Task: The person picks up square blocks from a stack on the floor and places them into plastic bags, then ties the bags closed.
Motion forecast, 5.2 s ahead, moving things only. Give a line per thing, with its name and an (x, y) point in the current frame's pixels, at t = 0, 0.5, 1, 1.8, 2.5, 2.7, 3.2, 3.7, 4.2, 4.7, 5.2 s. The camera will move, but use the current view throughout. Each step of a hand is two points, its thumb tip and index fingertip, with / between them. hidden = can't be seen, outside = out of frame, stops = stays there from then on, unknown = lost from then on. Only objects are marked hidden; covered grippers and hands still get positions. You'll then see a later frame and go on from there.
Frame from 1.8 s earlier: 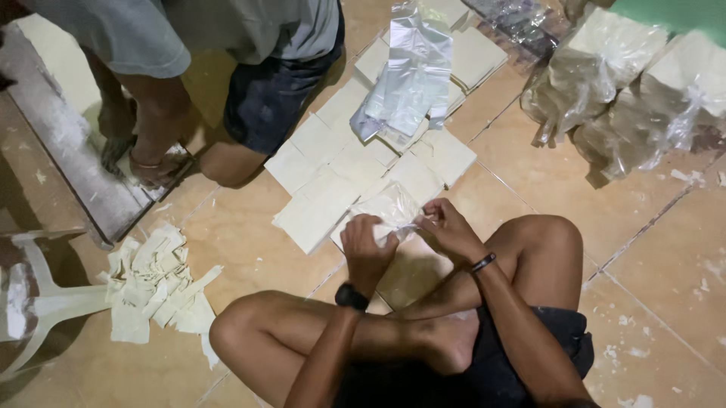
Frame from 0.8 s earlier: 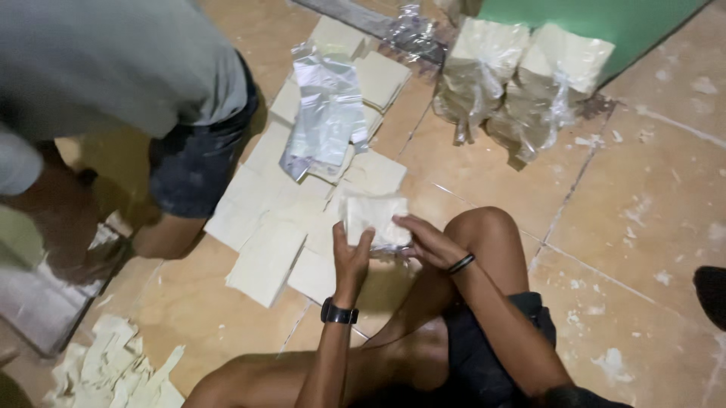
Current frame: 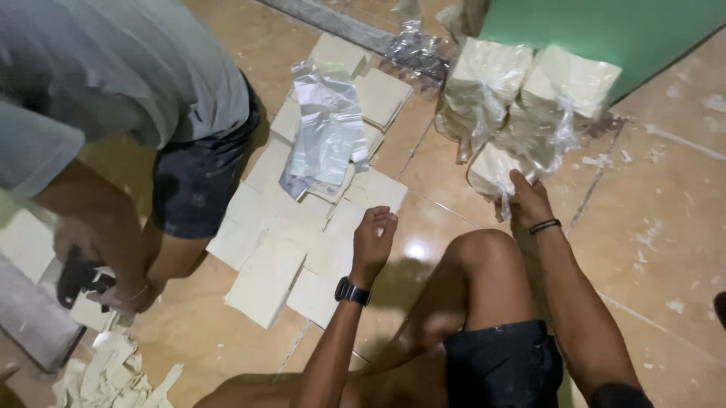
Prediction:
clear plastic bag: (329, 119) (329, 119) (324, 118) (396, 182) (389, 216) (392, 225) (403, 230) (392, 241) (384, 249) (378, 234) (415, 230)
shiny whitish plastic bag: hidden hidden hidden hidden hidden hidden hidden (342, 262) (322, 277) stops
left hand: (395, 225)/(389, 216) (332, 182)/(314, 166) (319, 170)/(305, 162) (433, 240)/(426, 240) (386, 210)/(388, 228) (400, 210)/(398, 225) (367, 210)/(375, 230) (339, 250)/(315, 242) (373, 245)/(374, 254) (301, 244)/(297, 242) (396, 263)/(398, 256)
right hand: (502, 172)/(517, 187) (470, 215)/(470, 204) (441, 215)/(438, 208) (422, 201)/(420, 214) (401, 214)/(411, 207) (392, 223)/(391, 212) (422, 204)/(416, 207) (401, 227)/(401, 227) (392, 236)/(393, 234) (420, 208)/(418, 207) (423, 214)/(409, 220)

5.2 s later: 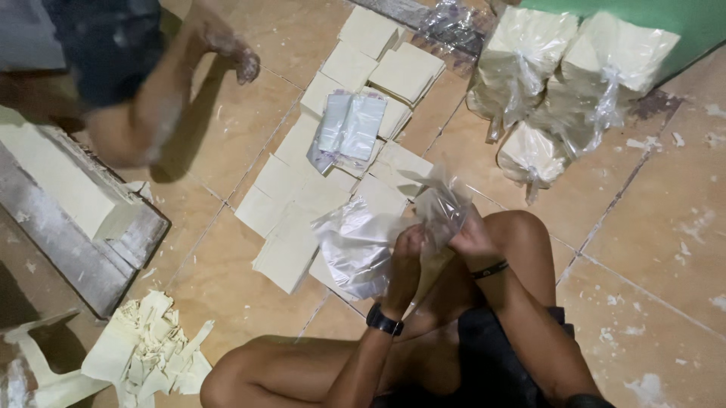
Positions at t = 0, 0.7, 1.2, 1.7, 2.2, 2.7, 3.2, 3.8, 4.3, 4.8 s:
clear plastic bag: (440, 210) (436, 201) (422, 205) (433, 205) (424, 238) (409, 235) (409, 248) (404, 273) (410, 271) (413, 264)
left hand: (418, 239)/(422, 233) (434, 221)/(444, 239) (385, 201)/(404, 204) (404, 213)/(410, 217) (419, 230)/(416, 229) (392, 227)/(397, 230) (398, 242)/(399, 252) (382, 260)/(388, 282) (410, 268)/(406, 288) (397, 259)/(399, 271)
right hand: (450, 193)/(435, 199) (449, 193)/(438, 199) (451, 194)/(439, 195) (454, 189)/(437, 193) (414, 240)/(418, 186) (420, 222)/(416, 218) (422, 231)/(420, 242) (414, 235)/(412, 273) (420, 248)/(410, 251) (411, 244)/(407, 265)

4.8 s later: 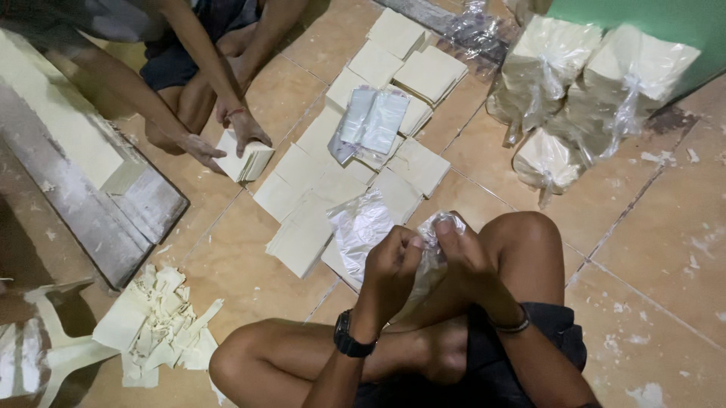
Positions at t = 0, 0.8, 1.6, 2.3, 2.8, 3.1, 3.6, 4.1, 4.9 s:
clear plastic bag: (433, 247) (437, 245) (394, 271) (382, 279) (392, 287) (389, 290) (391, 288) (376, 284) (389, 292)
left hand: (419, 241)/(419, 254) (426, 244)/(423, 247) (388, 287)/(386, 284) (381, 292)/(382, 293) (377, 289)/(381, 291) (376, 291)/(380, 297) (379, 295)/(380, 296) (397, 307)/(385, 293) (375, 290)/(390, 300)
right hand: (433, 227)/(427, 249) (430, 243)/(438, 250) (402, 279)/(401, 283) (397, 281)/(395, 287) (398, 291)/(397, 296) (392, 291)/(394, 305) (398, 281)/(394, 289) (390, 288)/(391, 290) (391, 294)/(393, 313)

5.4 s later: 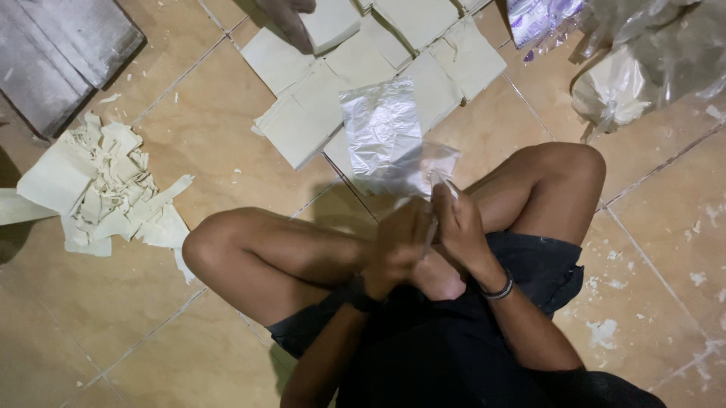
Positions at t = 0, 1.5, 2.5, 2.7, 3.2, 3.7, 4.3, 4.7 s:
clear plastic bag: (429, 198) (430, 205) (434, 212) (430, 212) (434, 205) (425, 189) (427, 199) (424, 207)
left hand: (432, 211)/(431, 224) (432, 219)/(429, 213) (423, 211)/(429, 210) (438, 224)/(434, 215) (426, 212)/(422, 209) (427, 213)/(423, 209) (396, 200)/(400, 204) (418, 219)/(404, 199)
right hand: (444, 190)/(436, 218) (441, 207)/(451, 221) (447, 208)/(436, 211) (441, 210)/(439, 214) (459, 201)/(472, 194) (438, 213)/(438, 211) (455, 201)/(449, 203) (444, 212)/(438, 215)

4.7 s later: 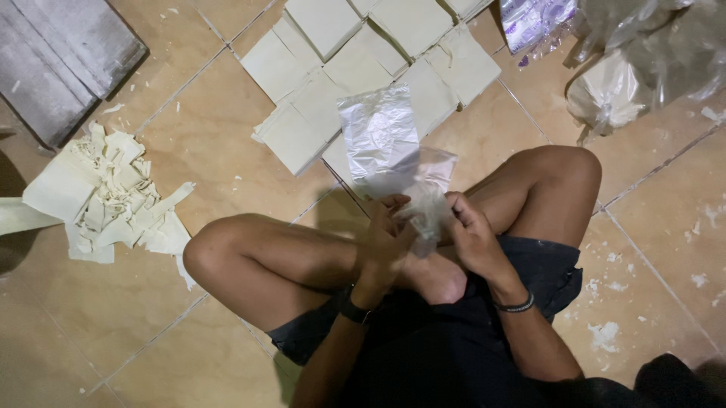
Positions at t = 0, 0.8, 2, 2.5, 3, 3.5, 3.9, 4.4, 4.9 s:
clear plastic bag: (424, 213) (433, 228) (416, 200) (395, 216) (393, 205) (398, 122) (395, 117) (396, 108) (389, 117)
block of pale square sheets: (464, 63) (464, 63) (464, 63) (464, 63) (464, 63) (464, 63) (466, 55) (478, 50) (485, 53)
left hand: (418, 225)/(405, 205) (411, 238)/(416, 217) (416, 228)/(418, 221) (360, 194)/(365, 182) (355, 185)/(358, 180) (399, 157)/(400, 148) (379, 159)/(376, 156) (389, 164)/(384, 163) (373, 154)/(349, 162)
right hand: (444, 218)/(438, 221) (450, 216)/(445, 208) (433, 232)/(434, 223) (415, 242)/(408, 233) (431, 182)/(429, 154) (462, 76)/(500, 42) (454, 69)/(486, 67) (461, 61)/(481, 64) (466, 61)/(473, 69)

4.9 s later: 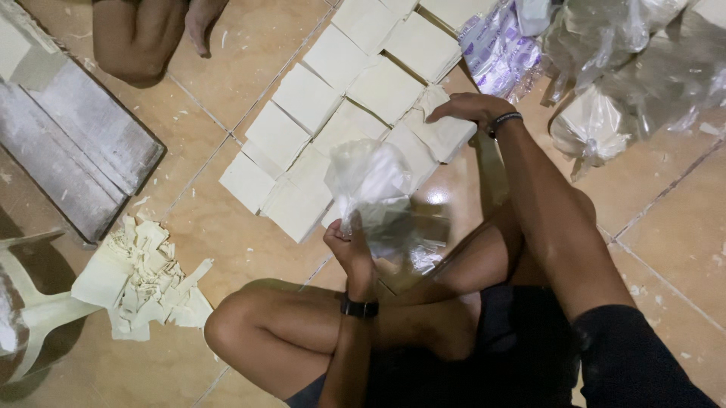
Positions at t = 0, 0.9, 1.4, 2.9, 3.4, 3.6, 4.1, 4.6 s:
clear plastic bag: (370, 184) (389, 225) (386, 246) (410, 258) (445, 238) (434, 229) (413, 231) (390, 218)
block of pale square sheets: (440, 125) (429, 268) (410, 269) (408, 261) (429, 230) (423, 212) (401, 228) (379, 205)
left hand: (358, 221)/(340, 229) (374, 239)/(376, 228) (402, 283)/(402, 272) (478, 276)/(469, 263) (430, 300)/(428, 297) (423, 314)/(419, 303) (409, 295)/(398, 281) (395, 299)/(383, 290)
right hand: (431, 125)/(444, 125) (438, 262)/(427, 266) (405, 259)/(401, 268) (447, 272)/(428, 256) (424, 272)/(419, 233) (433, 218)/(422, 220) (411, 232)/(400, 229) (399, 209)/(388, 214)

